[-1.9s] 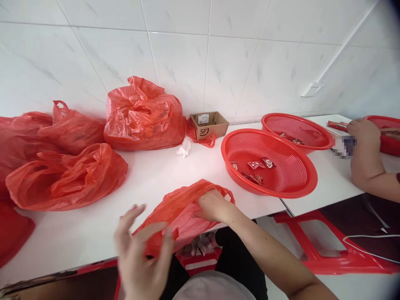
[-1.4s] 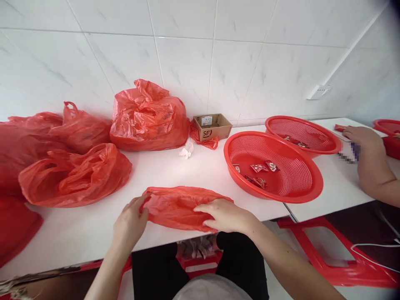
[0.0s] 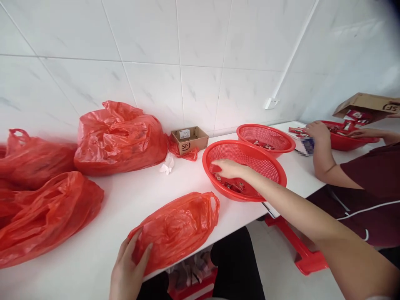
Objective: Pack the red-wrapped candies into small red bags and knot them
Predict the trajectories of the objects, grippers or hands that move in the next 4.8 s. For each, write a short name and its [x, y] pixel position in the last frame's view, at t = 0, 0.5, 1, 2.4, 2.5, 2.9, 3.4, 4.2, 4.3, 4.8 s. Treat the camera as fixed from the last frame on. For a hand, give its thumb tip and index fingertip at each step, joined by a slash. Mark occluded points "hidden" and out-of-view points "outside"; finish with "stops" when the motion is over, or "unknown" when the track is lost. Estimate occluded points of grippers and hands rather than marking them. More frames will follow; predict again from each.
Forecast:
small red plastic bag: [176, 229] [181, 237] [174, 232] [175, 223] [173, 224] [173, 224] [175, 221] [181, 222] stops
red candy with white label: [215, 169] [214, 163] [178, 217] stops
dark red wrapped candy: [227, 185] [227, 185] [227, 185] [204, 194] [182, 213] [182, 212] [191, 208] stops
red wrapped candy: [239, 187] [239, 187] [239, 187] [239, 187] [239, 187] [239, 187] [239, 187] [236, 186] [236, 185] [219, 183]
left hand: [148, 242]/[141, 229] [152, 240]/[146, 228] [155, 232]/[149, 221] [150, 223]/[143, 214] [150, 224]/[143, 214] [150, 226]/[144, 214] [151, 227]/[144, 215] [155, 231]/[149, 217] stops
right hand: [217, 174]/[210, 167] [215, 166]/[213, 165] [186, 223]/[183, 213] [199, 200]/[202, 190] [177, 222]/[178, 208] [173, 219]/[179, 218] [193, 212]/[194, 205] [238, 190]/[236, 190] [236, 191]/[236, 191] [219, 171]/[216, 178]

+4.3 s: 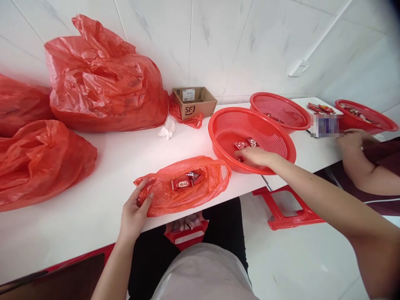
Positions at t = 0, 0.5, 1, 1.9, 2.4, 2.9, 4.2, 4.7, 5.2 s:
small red plastic bag: [181, 187] [181, 186] [176, 189] [172, 188] [176, 187] [178, 186] [172, 187] [172, 186] [176, 185]
red wrapped candy: [241, 157] [233, 151] [184, 181] [190, 169] [171, 179] stops
pair of red-and-white wrapped candies: [246, 143] [246, 143] [246, 143] [246, 143] [246, 143] [243, 145] [188, 169] [182, 175] [182, 176]
left hand: [155, 192]/[147, 180] [153, 191]/[145, 178] [152, 192]/[146, 178] [154, 192]/[139, 175] [153, 193]/[137, 175] [153, 191]/[137, 175] [153, 194]/[136, 175] [153, 193]/[137, 175] [153, 197]/[136, 180]
right hand: [239, 164]/[240, 164] [235, 137]/[228, 146] [180, 184]/[185, 184] [197, 171]/[193, 150] [203, 180]/[187, 177] [243, 152]/[240, 139] [190, 176]/[184, 160] [195, 180]/[191, 181] [211, 180]/[209, 176]

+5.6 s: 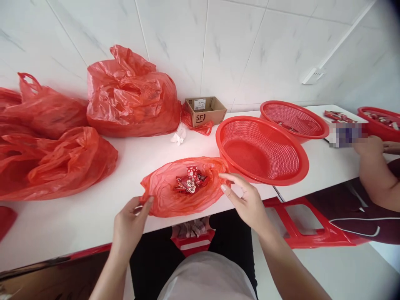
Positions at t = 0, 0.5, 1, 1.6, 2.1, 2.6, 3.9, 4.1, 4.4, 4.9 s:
small red plastic bag: [186, 186] [166, 198] [176, 178] [176, 187] [170, 191] [177, 184] [185, 188] [186, 187] [186, 185] [187, 199]
left hand: [153, 196]/[150, 201] [89, 115]/[86, 101] unknown
right hand: [225, 184]/[221, 173] [249, 105]/[232, 96] [155, 105]/[154, 107] [187, 131]/[178, 127] [179, 156]/[181, 155] [172, 145]/[162, 144] [191, 167]/[193, 173] [190, 169]/[195, 174] [200, 159]/[203, 163] [172, 179]/[183, 178]

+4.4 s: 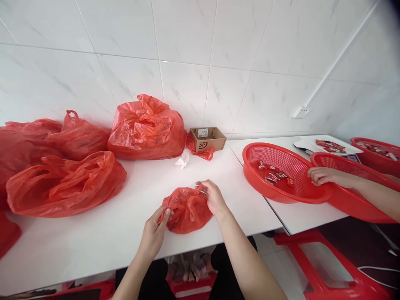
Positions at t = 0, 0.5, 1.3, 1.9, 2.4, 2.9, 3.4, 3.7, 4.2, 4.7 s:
small red plastic bag: [187, 210] [187, 223] [193, 213] [187, 220] [189, 219] [185, 215] [182, 224] [177, 223] [182, 213] [182, 222]
left hand: [170, 211]/[173, 219] [186, 208]/[176, 193] [195, 216]/[195, 196] [189, 198]/[192, 196] [184, 193]/[188, 193] [168, 187]/[172, 196] [185, 191]/[181, 204] [175, 184]/[175, 201] [183, 201]/[179, 200] [174, 199]/[176, 195]
right hand: [202, 183]/[205, 188] [176, 202]/[185, 202] [186, 176]/[198, 182] [183, 171]/[194, 179] [191, 171]/[196, 183] [191, 166]/[193, 178] [165, 174]/[169, 176] [181, 181]/[179, 169] [188, 199]/[184, 189] [187, 204]/[183, 203]

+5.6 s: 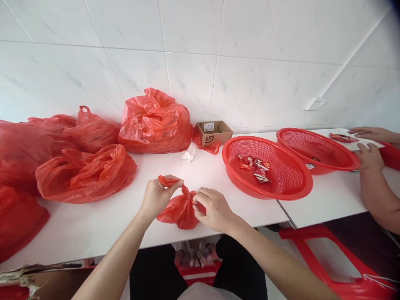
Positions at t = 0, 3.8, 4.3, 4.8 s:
small red plastic bag: hidden hidden [67, 149] [157, 185]
right hand: [199, 205]/[197, 207] [185, 229]/[182, 227] [186, 228]/[182, 227] [193, 218]/[192, 204]

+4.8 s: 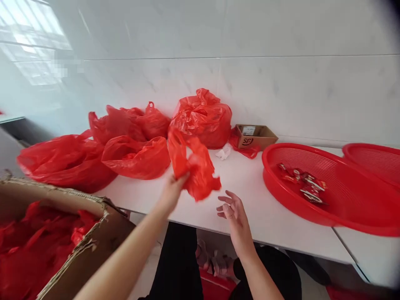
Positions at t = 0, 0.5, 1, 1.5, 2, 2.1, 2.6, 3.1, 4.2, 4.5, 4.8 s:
small red plastic bag: [195, 165] [218, 202] [225, 209] [233, 195] [215, 189] [215, 190] [219, 195] [222, 194] [240, 196] [246, 198] [242, 201]
red-orange wrapped candy: hidden hidden hidden hidden hidden hidden hidden hidden [289, 172] [286, 161] [247, 174]
left hand: [190, 168]/[191, 168] [179, 192]/[179, 187] [206, 208]/[212, 202] [219, 196]/[216, 201] [192, 170]/[196, 170] [194, 171]/[197, 171] [197, 177]/[193, 168] [211, 200]/[212, 187] [218, 175]/[218, 170] [221, 175]/[224, 170] [220, 176]/[223, 170]
right hand: [223, 205]/[222, 193] [265, 211]/[264, 209] [260, 209]/[258, 210] [228, 201]/[222, 196] [242, 207]/[240, 199] [237, 204]/[233, 195] [238, 211]/[232, 189] [232, 209]/[236, 195] [293, 181]/[288, 172] [284, 164]/[279, 164] [247, 175]/[240, 174]

